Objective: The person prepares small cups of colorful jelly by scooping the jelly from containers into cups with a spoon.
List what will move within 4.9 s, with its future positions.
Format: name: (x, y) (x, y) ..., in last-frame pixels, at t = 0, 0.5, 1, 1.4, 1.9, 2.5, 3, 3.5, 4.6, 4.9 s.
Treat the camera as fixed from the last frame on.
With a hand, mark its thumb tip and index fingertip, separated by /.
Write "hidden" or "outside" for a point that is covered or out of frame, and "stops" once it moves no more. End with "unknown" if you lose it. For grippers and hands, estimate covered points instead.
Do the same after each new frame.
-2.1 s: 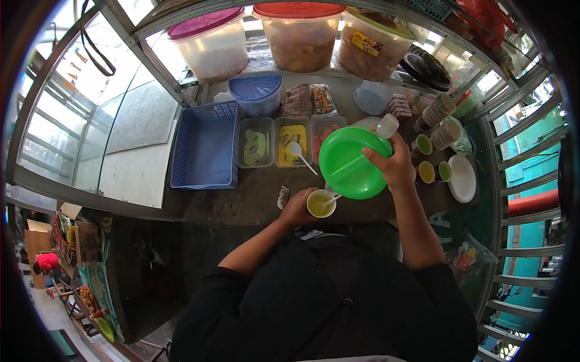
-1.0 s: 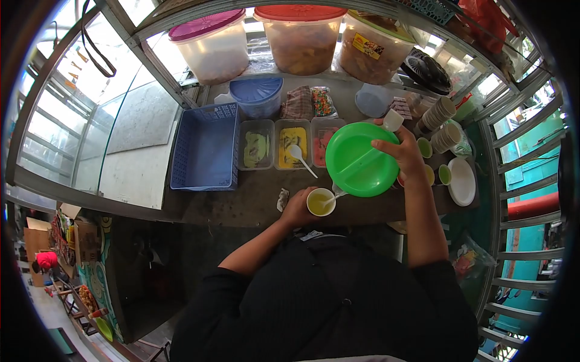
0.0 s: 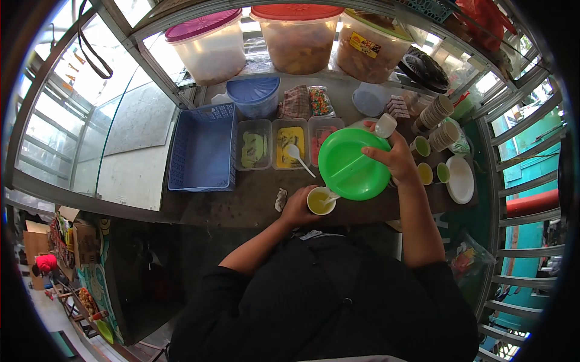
clear pitcher with green lid: (356, 162) (356, 163) (355, 164) (356, 166) (356, 166) (355, 167) (355, 164) (354, 164) (383, 145) (392, 128)
white plastic spoon: (330, 200) (331, 200) (331, 200) (331, 201) (331, 200) (331, 201) (332, 200) (331, 201) (337, 188) (338, 187)
right hand: (365, 151)/(368, 129) (364, 153)/(368, 129) (363, 153)/(369, 130) (364, 156)/(369, 132) (363, 156)/(369, 133) (362, 157)/(367, 134) (363, 154)/(368, 131) (360, 153)/(366, 131) (403, 124)/(402, 110) (411, 106)/(405, 96)

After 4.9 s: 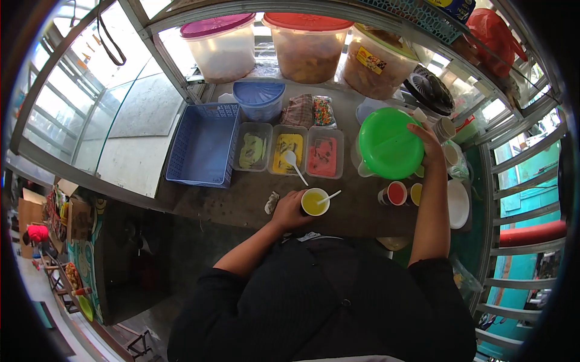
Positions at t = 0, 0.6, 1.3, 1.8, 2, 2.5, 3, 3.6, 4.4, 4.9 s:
clear pitcher with green lid: (387, 146) (392, 135) stops
paper cup of yellow jelly: (314, 203) (315, 202) (270, 189) (263, 189) (267, 191) (260, 188) (276, 190) stops
white plastic spoon: (329, 197) (328, 195) (277, 176) (272, 179) (283, 185) (273, 181) (289, 183) (294, 187) stops
white plastic spoon: (295, 167) (295, 167) (295, 167) (293, 163) (297, 150) (292, 169) (309, 162) (305, 179) stops
left hand: (313, 216)/(310, 191) (326, 213)/(314, 191) (286, 199)/(268, 177) (272, 202)/(263, 176) (271, 203)/(263, 177) (269, 199)/(259, 173) (283, 204)/(276, 176) stops
right hand: (410, 125)/(405, 115) (422, 107)/(412, 110) (383, 118)/(384, 110) (299, 180)/(302, 172) (308, 165)/(307, 157) (305, 175)/(305, 172) (323, 173)/(323, 172) (326, 190)/(325, 188) stops

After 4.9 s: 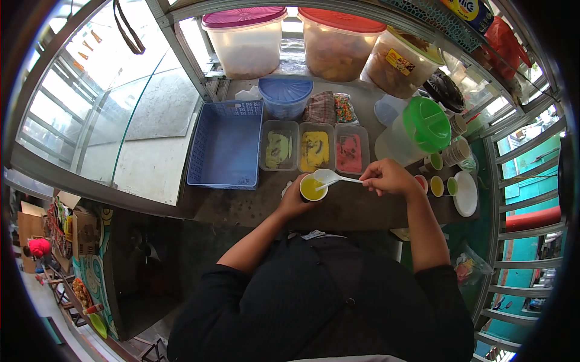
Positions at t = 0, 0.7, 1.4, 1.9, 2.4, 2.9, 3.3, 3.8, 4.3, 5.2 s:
paper cup of yellow jelly: (313, 188) (312, 188) (313, 189) (318, 192) (355, 193) (372, 196) stops
white plastic spoon: (327, 184) (329, 183) (328, 184) (325, 186) (365, 194) (383, 191) (385, 191) stops
white plastic spoon: (338, 177) (340, 175) (324, 163) stops
left hand: (319, 201)/(312, 174) (319, 202)/(313, 175) (320, 201)/(312, 175) (331, 203)/(318, 177) (366, 205)/(356, 179) (383, 204)/(369, 183) stops
right hand: (366, 184)/(363, 182) (367, 180)/(365, 178) (347, 161)/(352, 156) (328, 186)/(323, 182) (373, 204)/(366, 199) (390, 187)/(386, 187) (392, 187)/(388, 185) (396, 187)/(392, 186) (394, 183)/(389, 183) (392, 184)/(389, 183)

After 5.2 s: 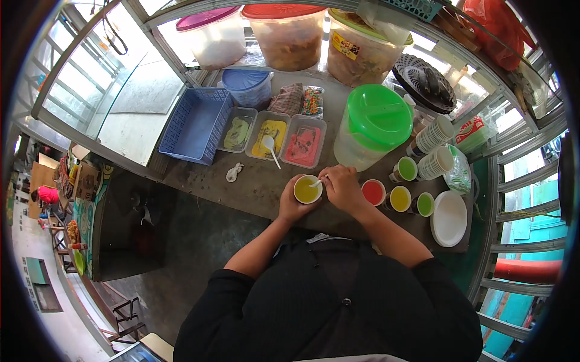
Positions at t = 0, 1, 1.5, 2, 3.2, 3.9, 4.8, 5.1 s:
paper cup of yellow jelly: (307, 190) (307, 190) (308, 189) (307, 190) (325, 195) (322, 198) (305, 193) (322, 194)
white plastic spoon: (316, 183) (314, 183) (316, 182) (315, 187) (336, 199) (320, 213) (305, 206) (325, 192)
left hand: (319, 199)/(304, 177) (319, 199)/(305, 177) (319, 199)/(305, 177) (319, 200)/(304, 177) (328, 213)/(332, 179) (320, 224)/(337, 184) (303, 219)/(319, 178) (324, 219)/(335, 176)
right hand: (323, 179)/(320, 178) (320, 178)/(317, 178) (323, 179)/(320, 178) (322, 182)/(318, 182) (338, 199)/(339, 193) (325, 226)/(326, 218) (312, 213)/(309, 200) (333, 201)/(329, 190)

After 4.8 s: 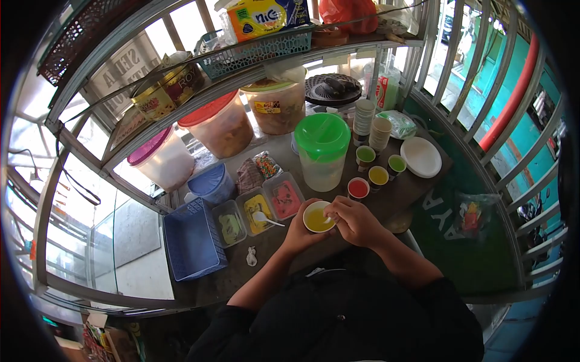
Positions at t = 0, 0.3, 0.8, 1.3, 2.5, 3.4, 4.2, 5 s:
paper cup of yellow jelly: (319, 217) (330, 208) (329, 213) (300, 241) (240, 277) (228, 279) (221, 274) (249, 275)
white plastic spoon: (328, 219) (333, 201) (329, 208) (301, 240) (237, 271) (223, 271) (217, 254) (236, 273)
left hand: (332, 233)/(319, 201) (345, 220)/(328, 191) (346, 220)/(321, 198) (320, 241)/(288, 229) (260, 278)/(228, 264) (247, 280)/(215, 267) (241, 276)/(208, 263) (265, 285)/(240, 259)
right hand: (336, 219)/(328, 213) (342, 202)/(333, 197) (334, 208)/(329, 203) (302, 236)/(299, 234) (235, 258)/(235, 260) (228, 261)/(224, 263) (232, 233)/(231, 236) (239, 265)/(235, 269)

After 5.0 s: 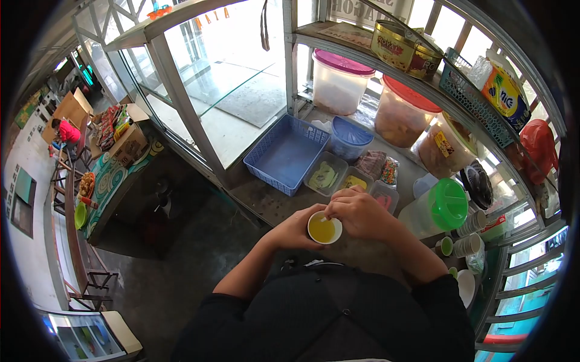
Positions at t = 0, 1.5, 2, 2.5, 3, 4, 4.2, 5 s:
paper cup of yellow jelly: (324, 228) (345, 222) (382, 233) (407, 241) (412, 243) (385, 246) (373, 247) (371, 248)
white plastic spoon: (325, 219) (353, 217) (396, 237) (424, 246) (439, 249) (397, 243) (384, 242) (381, 251)
left hand: (325, 248)/(331, 211) (351, 244)/(351, 207) (388, 249)/(386, 216) (411, 255)/(411, 225) (415, 258)/(417, 227) (392, 257)/(385, 235) (381, 258)/(373, 236) (376, 259)/(372, 238)
right hand: (335, 217)/(329, 216) (369, 221)/(363, 218) (405, 242)/(402, 239) (445, 248)/(433, 248) (455, 262)/(449, 259) (435, 253)/(434, 242) (470, 197)/(473, 190) (459, 193)/(463, 188)

